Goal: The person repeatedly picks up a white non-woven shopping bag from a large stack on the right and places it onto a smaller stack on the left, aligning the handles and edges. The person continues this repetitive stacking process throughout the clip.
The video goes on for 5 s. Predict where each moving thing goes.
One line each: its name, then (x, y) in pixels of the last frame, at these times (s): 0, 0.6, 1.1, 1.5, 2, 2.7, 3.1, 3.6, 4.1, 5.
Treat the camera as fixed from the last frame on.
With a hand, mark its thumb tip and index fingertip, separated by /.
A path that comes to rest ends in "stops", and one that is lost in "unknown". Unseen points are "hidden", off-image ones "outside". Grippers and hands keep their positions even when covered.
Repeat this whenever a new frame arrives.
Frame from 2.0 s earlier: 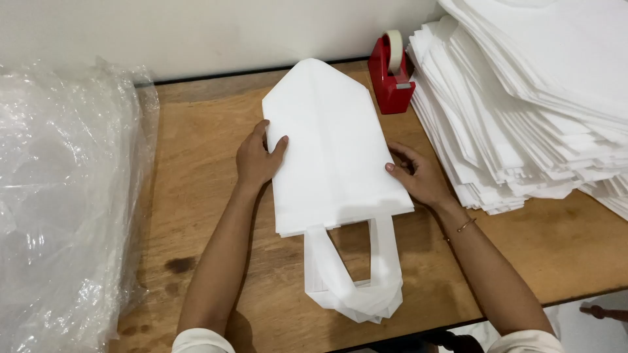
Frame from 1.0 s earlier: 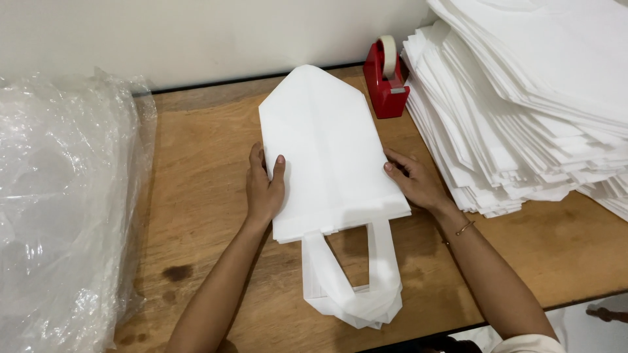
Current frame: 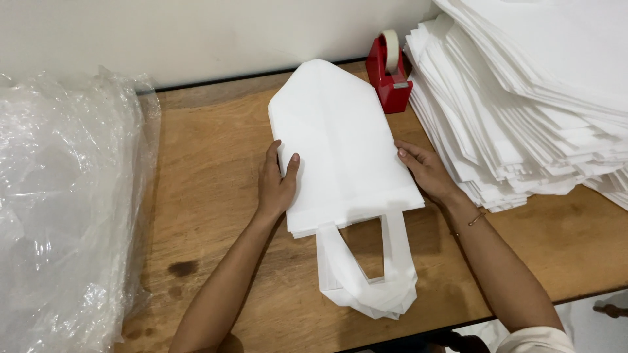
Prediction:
small stack of white non-woven bags: (339, 156) (340, 154) (341, 156) (341, 155) (341, 156) (341, 157) (362, 157) stops
white non-woven shopping bag: (561, 47) (561, 47) (561, 47) (561, 47) (561, 47) (561, 47) (561, 47) (561, 47) (573, 47) outside
left hand: (294, 152)/(278, 141) (301, 158)/(282, 147) (300, 157)/(282, 146) (300, 156)/(282, 147) (301, 161)/(283, 149) (304, 162)/(285, 149) (307, 155)/(286, 136) (500, 117)/(532, 73) (501, 106)/(557, 83) outside
right hand: (400, 148)/(395, 142) (403, 149)/(398, 142) (400, 150)/(397, 142) (401, 150)/(397, 141) (398, 151)/(399, 141) (397, 151)/(396, 140) (405, 150)/(410, 134) (602, 120)/outside (593, 131)/(613, 121) unknown

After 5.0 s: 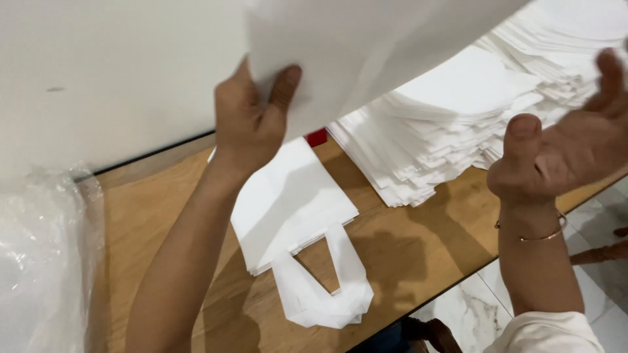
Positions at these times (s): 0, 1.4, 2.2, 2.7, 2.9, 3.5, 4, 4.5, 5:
white non-woven shopping bag: (368, 39) (267, 161) (279, 190) stops
left hand: (291, 71)/(288, 60) (212, 171)/(207, 167) (228, 190)/(215, 183) stops
right hand: (519, 112)/(611, 57) (344, 224)/(334, 222) (321, 183)/(328, 175) (322, 181)/(327, 171) (322, 177)/(327, 169) (324, 175)/(324, 171) (324, 174)/(324, 172) (325, 174)/(325, 172) (320, 176)/(325, 169)

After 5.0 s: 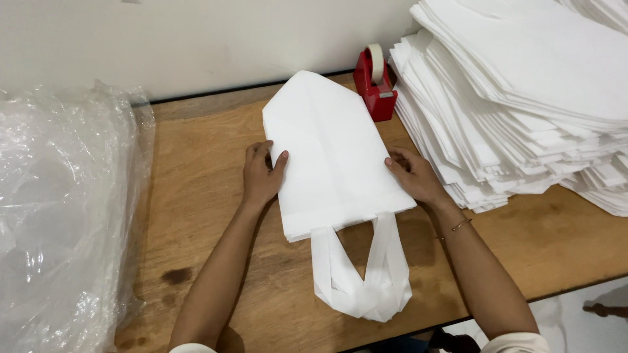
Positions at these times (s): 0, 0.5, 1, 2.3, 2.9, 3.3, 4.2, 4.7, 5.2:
white non-woven shopping bag: (333, 161) (341, 150) (341, 150) (341, 150) (341, 150) hidden hidden hidden hidden
white non-woven shopping bag: (535, 57) (535, 57) (535, 57) (457, 70) (301, 94) (320, 147) (331, 160) stops
left hand: (285, 150)/(270, 143) (319, 148)/(310, 130) (489, 114)/(519, 74) outside (223, 76)/(230, 71) (268, 121)/(255, 120) (281, 146)/(262, 136) (289, 158)/(272, 146) (288, 155)/(273, 145)
right hand: (384, 156)/(388, 150) (419, 148)/(423, 130) (568, 119)/(618, 87) outside (419, 266)/(413, 182) (407, 260)/(387, 240) (402, 153)/(396, 143) (405, 159)/(387, 147) (404, 158)/(387, 147)

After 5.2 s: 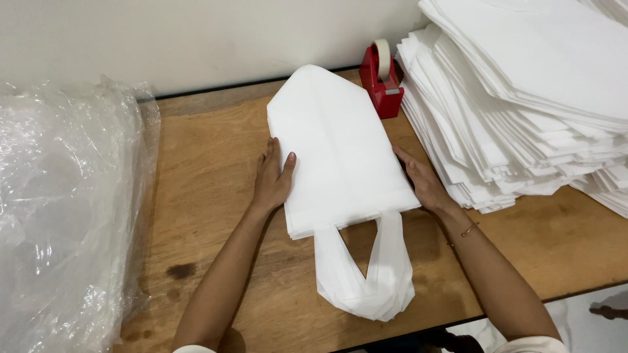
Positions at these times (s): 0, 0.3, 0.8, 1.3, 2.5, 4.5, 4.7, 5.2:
white non-woven shopping bag: (338, 156) (336, 157) (338, 158) (338, 158) (341, 157) (345, 215) stops
white non-woven shopping bag: (548, 54) (548, 54) (548, 54) (548, 54) (548, 54) (468, 44) (399, 72) (315, 134)
left hand: (292, 152)/(278, 142) (291, 151)/(276, 142) (298, 155)/(278, 141) (300, 155)/(278, 141) (296, 153)/(277, 141) outside outside (261, 108)/(254, 104)
right hand: (410, 156)/(393, 145) (408, 157)/(393, 146) (408, 157)/(393, 145) (408, 155)/(393, 146) (410, 156)/(392, 145) outside (597, 126)/(456, 119) (394, 197)/(383, 183)

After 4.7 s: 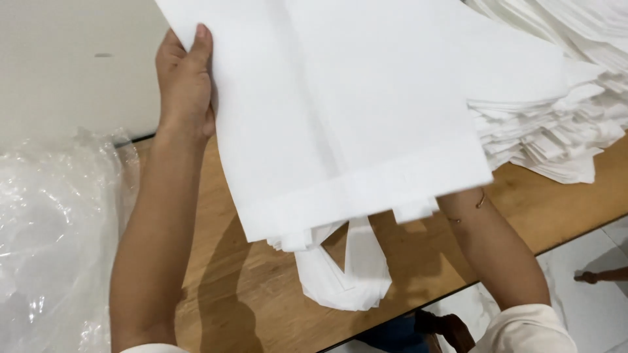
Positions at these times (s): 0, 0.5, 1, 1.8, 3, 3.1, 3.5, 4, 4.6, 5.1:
white non-woven shopping bag: (329, 88) (279, 150) (293, 166) (301, 164) (302, 164) (303, 164) (303, 165) (302, 164) (302, 164) (303, 154)
left hand: (202, 28)/(207, 21) (229, 135)/(223, 132) (239, 156)/(226, 143) (250, 157)/(237, 145) (244, 150)/(238, 149) (244, 151)/(239, 150) (244, 150)/(240, 148) (246, 151)/(239, 148) (264, 151)/(237, 137) (376, 127)/(377, 95)
right hand: (470, 107)/(377, 118) (356, 193)/(345, 184) (367, 208)/(365, 195) (363, 177)/(370, 161) (375, 166)/(359, 156) (379, 165)/(359, 157) (382, 170)/(363, 160) (381, 170)/(363, 161) (371, 176)/(363, 153) (454, 122)/(479, 96)

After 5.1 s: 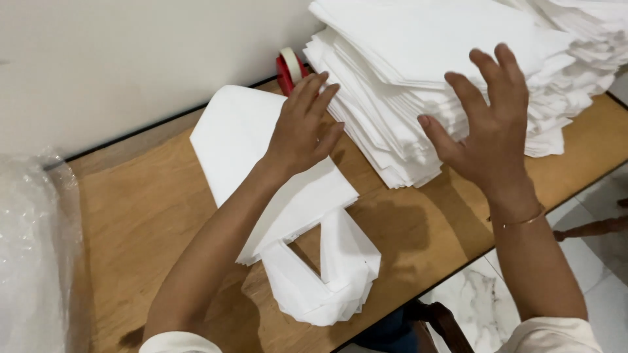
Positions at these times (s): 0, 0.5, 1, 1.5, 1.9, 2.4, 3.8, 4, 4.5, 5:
white non-woven shopping bag: (432, 37) (431, 41) (432, 20) (342, 44) (222, 64) (254, 147) (265, 159) stops
left hand: (339, 121)/(335, 86) (371, 92)/(409, 71) (361, 64)/(374, 46) outside/(47, 15) (82, 57)/(95, 50) (197, 156)/(190, 152) (210, 169)/(190, 156) (219, 172)/(195, 156) stops
right hand: (423, 112)/(448, 80) (453, 98)/(474, 91) (509, 34)/(534, 38) outside (397, 125)/(315, 158) (340, 204)/(330, 196) (327, 207)/(320, 188) (324, 212)/(319, 202) (306, 245)/(287, 212) (281, 267)/(268, 238)

